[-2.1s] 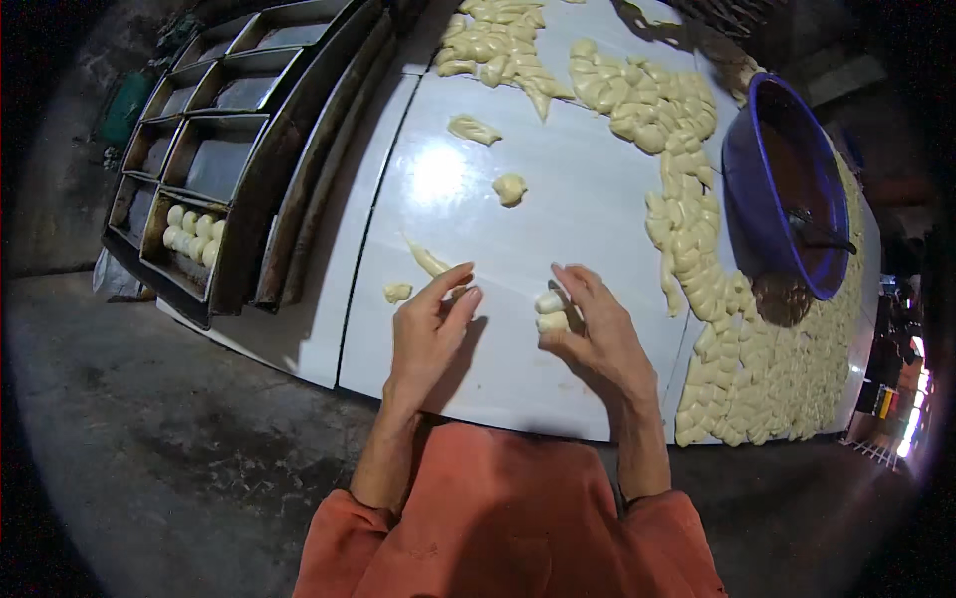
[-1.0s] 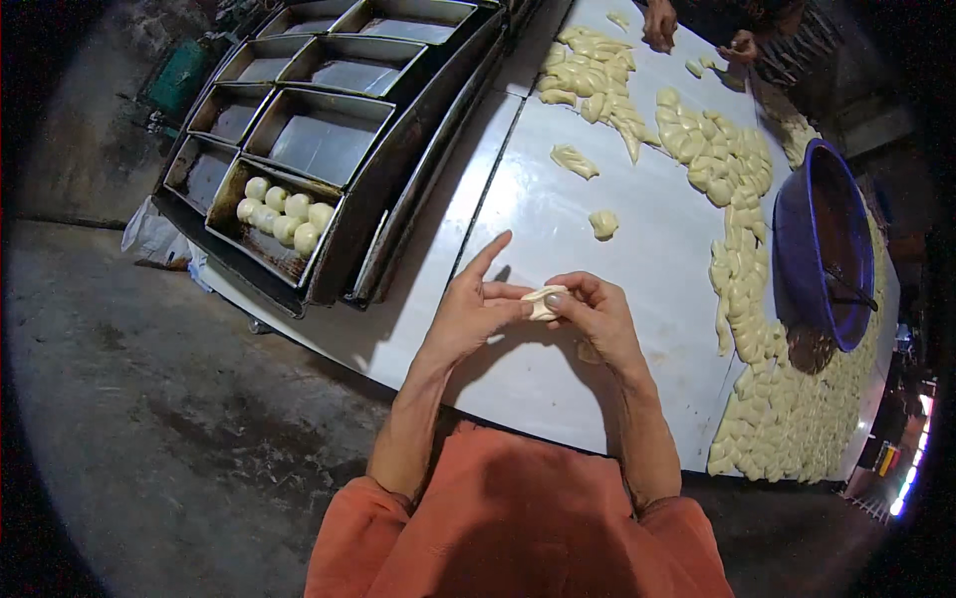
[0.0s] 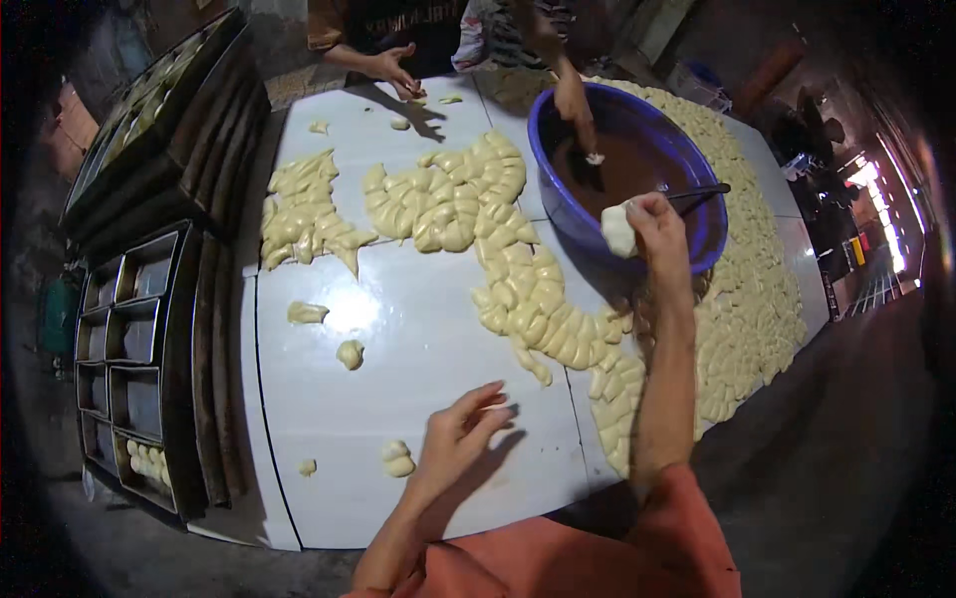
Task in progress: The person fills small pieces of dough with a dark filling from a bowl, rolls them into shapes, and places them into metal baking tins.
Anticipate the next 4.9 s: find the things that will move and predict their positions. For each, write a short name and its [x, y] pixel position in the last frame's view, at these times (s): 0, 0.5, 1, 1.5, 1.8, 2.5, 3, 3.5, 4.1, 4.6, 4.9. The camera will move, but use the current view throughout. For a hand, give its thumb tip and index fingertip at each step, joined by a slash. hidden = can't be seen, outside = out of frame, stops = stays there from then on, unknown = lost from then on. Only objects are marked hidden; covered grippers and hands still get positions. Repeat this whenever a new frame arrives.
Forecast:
pale dough piece: [618, 229] [624, 231] [489, 346] [402, 380] [387, 379] [409, 395] [416, 432] [426, 449] [394, 461] stops
pale dough piece: [351, 354] [351, 354] [351, 354] [351, 354] [351, 354] [351, 354] [351, 354] [351, 354] [349, 354] [368, 387] [417, 389]
small filled dough roll: [394, 450] [394, 450] [394, 450] [394, 450] [394, 450] [394, 450] [400, 449] [405, 448] [362, 467] stops
left hand: [504, 417]/[502, 385] [488, 408]/[485, 387] [462, 349]/[486, 339] [386, 385]/[401, 378] [381, 388]/[385, 377] [397, 397]/[402, 385] [410, 421]/[419, 412] [413, 466]/[409, 443] [376, 475]/[334, 427] [365, 391]/[375, 382] [433, 382]/[406, 325]
right hand: [630, 205]/[626, 212] [612, 223]/[614, 229] [499, 308]/[494, 309] [410, 403]/[408, 357] [392, 395]/[388, 377] [403, 403]/[406, 391] [418, 446]/[420, 421] [431, 459]/[428, 438] [349, 367]/[357, 338] [374, 387]/[376, 376] [422, 378]/[422, 368]

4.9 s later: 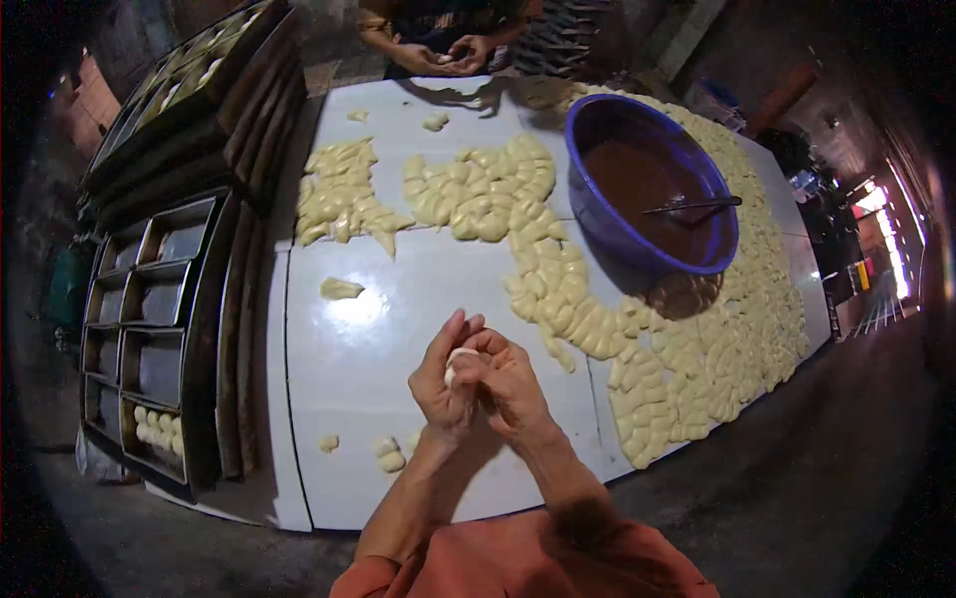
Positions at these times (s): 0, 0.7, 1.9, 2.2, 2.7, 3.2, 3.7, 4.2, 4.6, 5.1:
pale dough piece: [460, 363] hidden [400, 351] [393, 378] [404, 385] [408, 418] [404, 437] [410, 432] stops
pale dough piece: [342, 289] [342, 289] [342, 289] [342, 289] [342, 289] [342, 289] [342, 289] [341, 284] [339, 344] [381, 367]
left hand: [477, 356]/[450, 304] [525, 372]/[520, 351] [397, 361]/[390, 346] [378, 353]/[385, 347] [400, 385]/[407, 368] [403, 431]/[370, 389] [408, 458]/[395, 430] [402, 466]/[365, 419] [359, 372]/[320, 327] [373, 369]/[380, 362]
right hand: [464, 354]/[462, 346] [626, 241]/[628, 242] [413, 370]/[406, 355] [400, 394]/[391, 375] [404, 373]/[409, 365] [425, 413]/[416, 396] [411, 456]/[403, 429] [353, 288]/[353, 269] [345, 326]/[345, 317] [377, 381]/[378, 359]

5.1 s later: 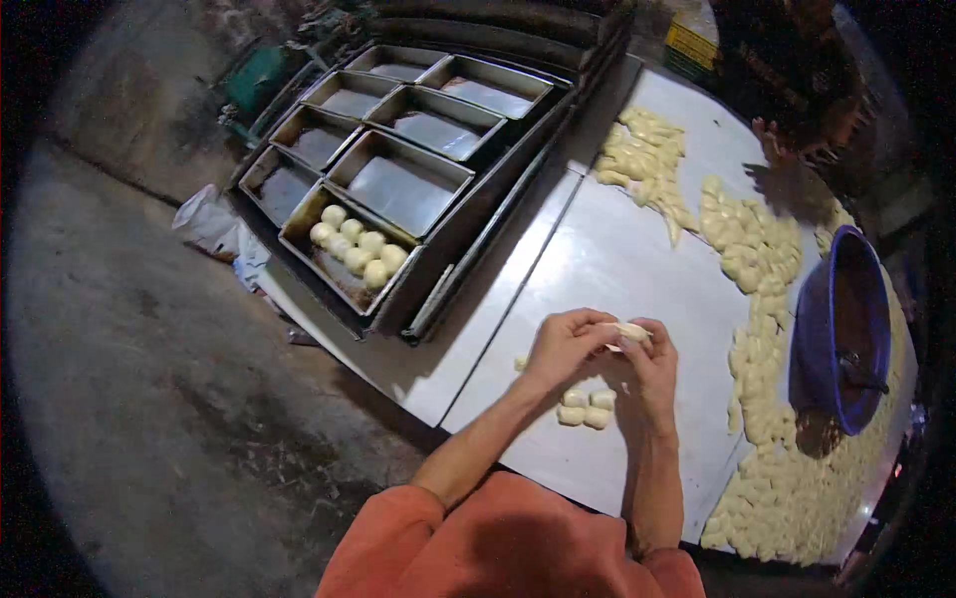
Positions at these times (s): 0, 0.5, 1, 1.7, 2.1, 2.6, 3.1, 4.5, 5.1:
pale dough piece: [630, 332] [687, 352] [785, 385] [844, 360] [750, 374] [678, 348] [678, 365] [630, 416] [630, 416]
left hand: [612, 328]/[615, 325] [672, 355]/[658, 295] [756, 420]/[748, 358] [719, 417]/[718, 397] [736, 364]/[743, 373] [677, 350]/[675, 337] [671, 362]/[676, 354] [623, 433]/[635, 392] [638, 373]/[638, 345]
right hand: [617, 341]/[621, 322] [676, 352]/[693, 330] [801, 372]/[798, 368] [849, 343]/[844, 345] [770, 362]/[768, 351] [679, 358]/[679, 347] [668, 372]/[676, 358] [731, 309]/[743, 294] [757, 278]/[763, 270]

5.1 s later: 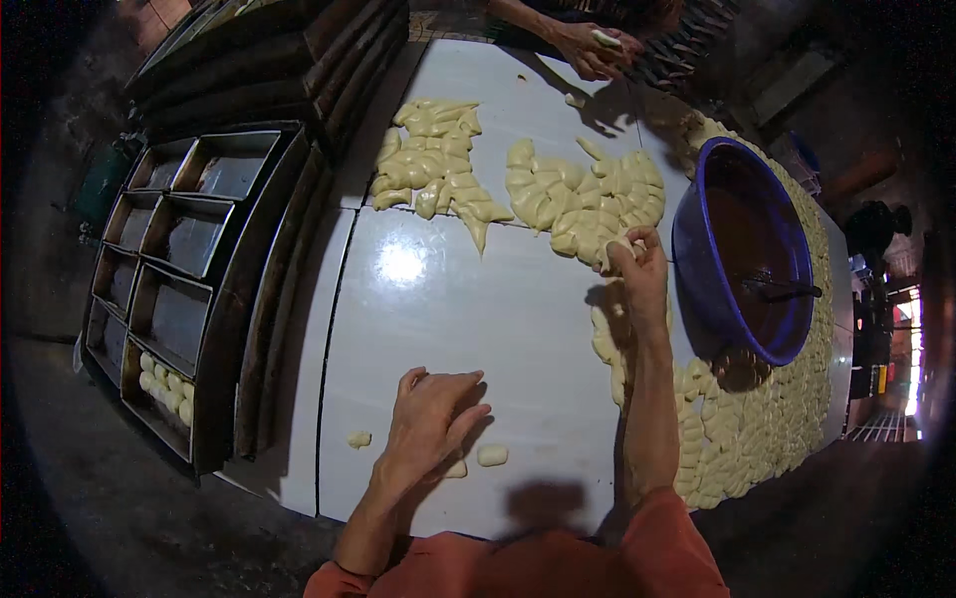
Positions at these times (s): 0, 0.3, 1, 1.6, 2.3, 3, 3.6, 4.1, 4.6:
pale dough piece: [621, 254] [538, 344] stops
pale dough piece: hidden hidden [571, 275] [582, 276] [477, 395] [517, 411] [584, 402] [704, 368] hidden
left hand: [484, 410]/[476, 378] [484, 411]/[475, 379] [488, 396]/[481, 368] [564, 272]/[552, 235] [408, 397]/[404, 366] [442, 390]/[444, 369] [565, 400]/[549, 350] [662, 425]/[647, 361] [617, 422]/[612, 398]
right hand: [609, 247]/[616, 233] [554, 319]/[560, 296] [586, 299]/[588, 283] [594, 282]/[598, 288] [488, 404]/[483, 384] [521, 396]/[518, 387] [578, 399]/[588, 390] [725, 345]/[716, 341] [716, 294]/[714, 298]

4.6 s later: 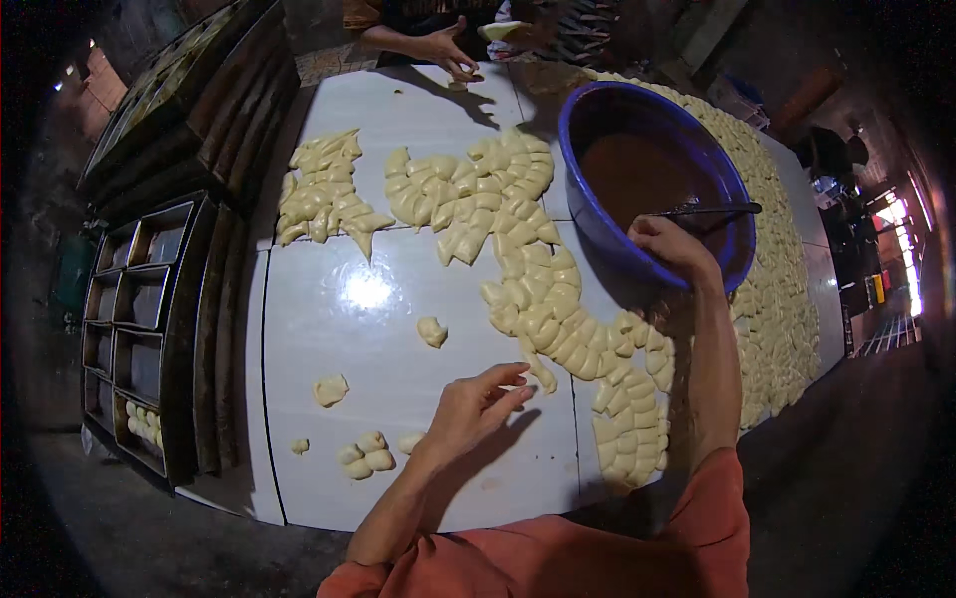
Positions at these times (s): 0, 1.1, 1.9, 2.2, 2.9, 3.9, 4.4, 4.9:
pale dough piece: hidden [375, 364] [386, 403] [392, 415] [395, 430] [379, 436] stops
pale dough piece: [330, 390] [330, 390] [330, 390] [330, 390] [344, 380] [372, 400] [417, 392] [653, 220]
left hand: [526, 391]/[522, 369] [375, 368]/[386, 354] [381, 408]/[392, 382] [398, 409]/[402, 392] [347, 395]/[326, 377] [355, 414]/[360, 400] [416, 423]/[395, 337] [450, 377]/[446, 348]
right hand: [629, 239]/[630, 244] [385, 375]/[383, 362] [382, 394]/[394, 389] [400, 424]/[394, 407] [411, 458]/[401, 426] [366, 410]/[365, 384] [411, 394]/[413, 369] [655, 207]/[654, 205]

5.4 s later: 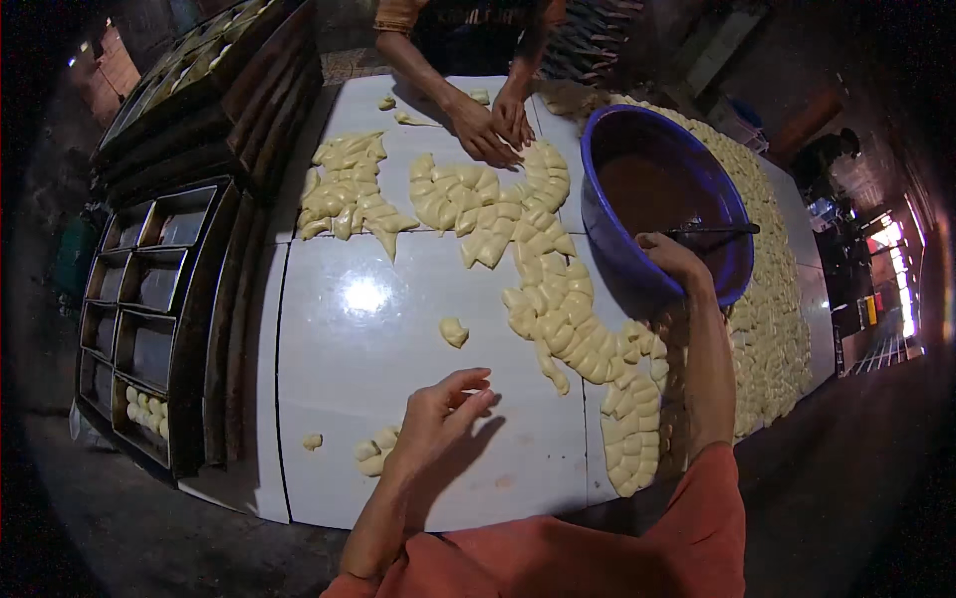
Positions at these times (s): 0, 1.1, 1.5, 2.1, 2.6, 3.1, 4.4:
pale dough piece: [453, 332] [453, 332] [453, 332] [453, 332] [453, 332] [453, 339] [369, 425]
pale dough piece: hidden [416, 350] [413, 357] [439, 401] [450, 424] [450, 421] hidden
left hand: [486, 394]/[484, 373] [413, 358]/[412, 339] [411, 362]/[419, 350] [426, 395]/[437, 387] [386, 425]/[383, 407] [327, 440]/[310, 422] [370, 453]/[331, 411]
right hand: [629, 259]/[628, 258] [421, 370]/[420, 354] [424, 389]/[418, 357] [436, 402]/[440, 376] [461, 422]/[460, 400] [454, 324]/[448, 320] [371, 424]/[363, 406]

